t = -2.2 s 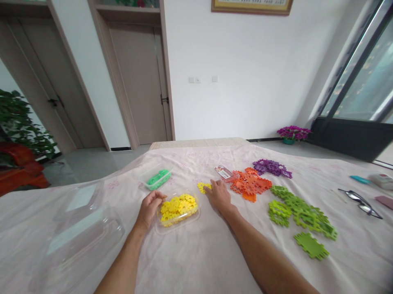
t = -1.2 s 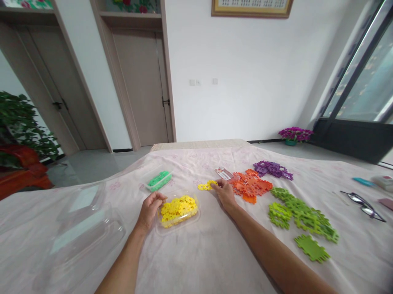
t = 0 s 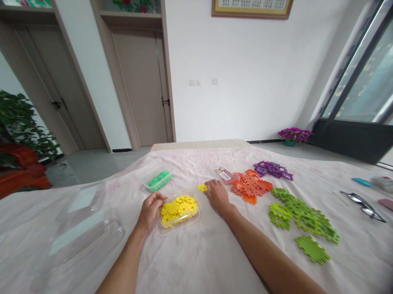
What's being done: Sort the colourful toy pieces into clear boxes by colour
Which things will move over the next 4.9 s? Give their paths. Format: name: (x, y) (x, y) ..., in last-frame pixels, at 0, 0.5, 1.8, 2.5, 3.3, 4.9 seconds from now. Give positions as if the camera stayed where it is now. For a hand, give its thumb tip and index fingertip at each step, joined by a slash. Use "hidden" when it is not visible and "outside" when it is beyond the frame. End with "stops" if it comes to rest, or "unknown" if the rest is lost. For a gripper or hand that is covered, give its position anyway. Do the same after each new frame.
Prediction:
clear lid with red and white label: (223, 175) (223, 175) (220, 173) (212, 173) (178, 191) (183, 200)
yellow snowflake pieces: (203, 188) (203, 187) (179, 193) hidden hidden hidden
left hand: (163, 200)/(164, 199) (164, 200)/(164, 199) (166, 200)/(170, 188) (174, 192)/(176, 195) (164, 192)/(159, 182) (165, 195)/(165, 195)
right hand: (206, 191)/(205, 185) (204, 190)/(205, 185) (223, 180)/(222, 180) (223, 174)/(220, 173) (202, 186)/(198, 180) (198, 188)/(198, 192)

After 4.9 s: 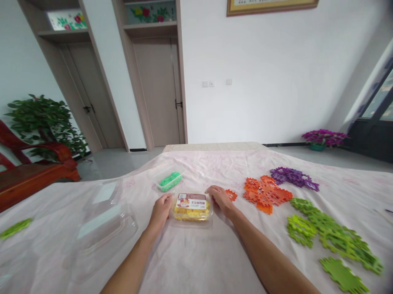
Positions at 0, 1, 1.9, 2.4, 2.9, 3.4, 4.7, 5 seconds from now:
clear plastic box for yellow pieces: (192, 214) (193, 214) (193, 207) (192, 198) (201, 179) (206, 171) (211, 173) (211, 173)
clear lid with red and white label: (192, 203) (193, 203) (194, 197) (193, 188) (202, 172) (206, 164) (212, 166) (212, 166)
clear plastic box for orange pieces: (107, 232) (107, 232) (107, 232) (107, 232) (107, 232) (107, 232) (89, 244) (102, 236)
clear lid with red and white label: (101, 220) (101, 220) (101, 220) (101, 220) (101, 220) (101, 220) (85, 230) (97, 223)
left hand: (175, 196)/(175, 196) (175, 205)/(175, 199) (182, 206)/(174, 193) (179, 203)/(175, 194) (180, 207)/(182, 202) (179, 206)/(184, 204) (127, 223)/(127, 217) (135, 221)/(134, 221)
right hand: (207, 191)/(207, 195) (207, 190)/(211, 197) (199, 214)/(197, 185) (197, 203)/(191, 187) (208, 179)/(201, 172) (213, 174)/(208, 163) (204, 206)/(201, 199) (204, 206)/(201, 199)

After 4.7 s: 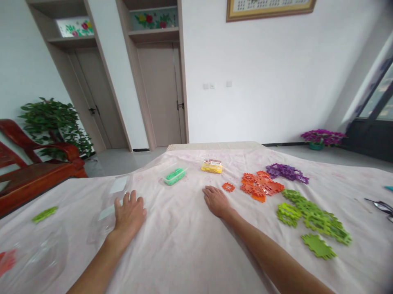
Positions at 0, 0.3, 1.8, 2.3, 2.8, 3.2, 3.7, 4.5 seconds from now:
clear plastic box for orange pieces: (114, 222) (122, 217) (203, 211) (205, 211) (200, 210) (200, 210) (200, 210) hidden
clear lid with red and white label: (109, 212) (117, 207) (203, 195) (204, 192) (254, 164) (267, 179) (258, 174) (258, 167)
pile of orange toy pieces: (260, 185) (260, 185) (260, 185) (260, 185) (260, 185) (260, 185) (254, 186) (241, 206)
left hand: (142, 208)/(141, 203) (148, 206)/(146, 208) (188, 189)/(189, 190) (190, 189)/(195, 186) (183, 183)/(183, 180) (185, 186)/(186, 186) (186, 188)/(187, 188) unknown
right hand: (206, 196)/(203, 191) (206, 196)/(203, 191) (215, 191)/(211, 187) (214, 194)/(211, 181) (256, 167)/(251, 171) (279, 175)/(278, 177) (262, 176)/(263, 178) (267, 172)/(266, 173)

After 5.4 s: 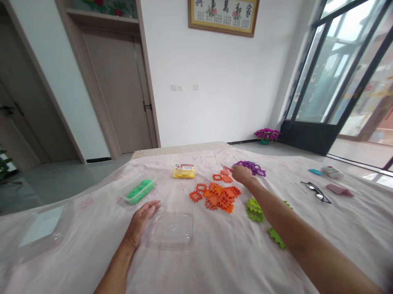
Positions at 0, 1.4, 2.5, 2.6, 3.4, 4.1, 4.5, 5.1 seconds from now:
clear plastic box for orange pieces: (171, 229) (171, 230) (171, 229) (170, 228) (165, 218) (163, 219) (163, 219) (166, 221)
clear lid with red and white label: (228, 171) (293, 244) (259, 187) (259, 183) (214, 184) (216, 219) (214, 190) (217, 184)
pile of orange toy pieces: (219, 196) (219, 196) (219, 196) (219, 196) (219, 196) (209, 210) stops
pile of lime green toy pieces: (259, 212) (259, 212) (260, 191) (260, 189) stops
left hand: (154, 206)/(159, 203) (156, 211)/(157, 204) (156, 210)/(157, 204) (155, 211)/(156, 204) (146, 209)/(144, 202) (146, 206)/(143, 203) (146, 208)/(144, 203) (148, 207)/(148, 205)
right hand: (236, 174)/(234, 173) (314, 241)/(312, 242) (270, 189)/(269, 187) (267, 187)/(265, 185) (219, 186)/(217, 185) (228, 213)/(223, 213) (223, 187)/(219, 188) (224, 178)/(223, 176)

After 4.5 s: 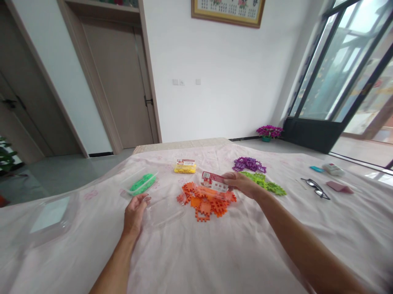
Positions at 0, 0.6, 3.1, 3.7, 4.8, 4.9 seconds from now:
clear plastic box for orange pieces: (165, 211) (167, 213) (172, 215) stops
clear lid with red and white label: (215, 185) (218, 179) (212, 177) stops
orange square toy piece: hidden hidden hidden (192, 183) (170, 204) (170, 204)
left hand: (148, 201)/(146, 196) (150, 199)/(151, 197) (156, 202)/(159, 196) stops
right hand: (223, 182)/(219, 182) (225, 173)/(224, 172) unknown

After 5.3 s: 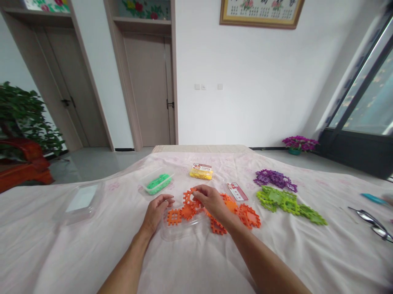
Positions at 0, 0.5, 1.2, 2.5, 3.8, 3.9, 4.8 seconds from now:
orange square toy piece: (191, 198) (173, 214) stops
light orange square toy piece: (212, 211) (212, 211) (212, 211) (212, 211) (206, 200) (205, 193) (186, 210)
left hand: (170, 202)/(172, 198) (169, 202)/(171, 198) (168, 202)/(170, 198) (163, 201)/(163, 197) (164, 201)/(164, 198) stops
right hand: (194, 192)/(191, 192) (217, 203)/(213, 198) (220, 202)/(216, 201) (205, 205)/(201, 198) (207, 200)/(207, 195) (208, 194)/(208, 190) (223, 195)/(220, 188)

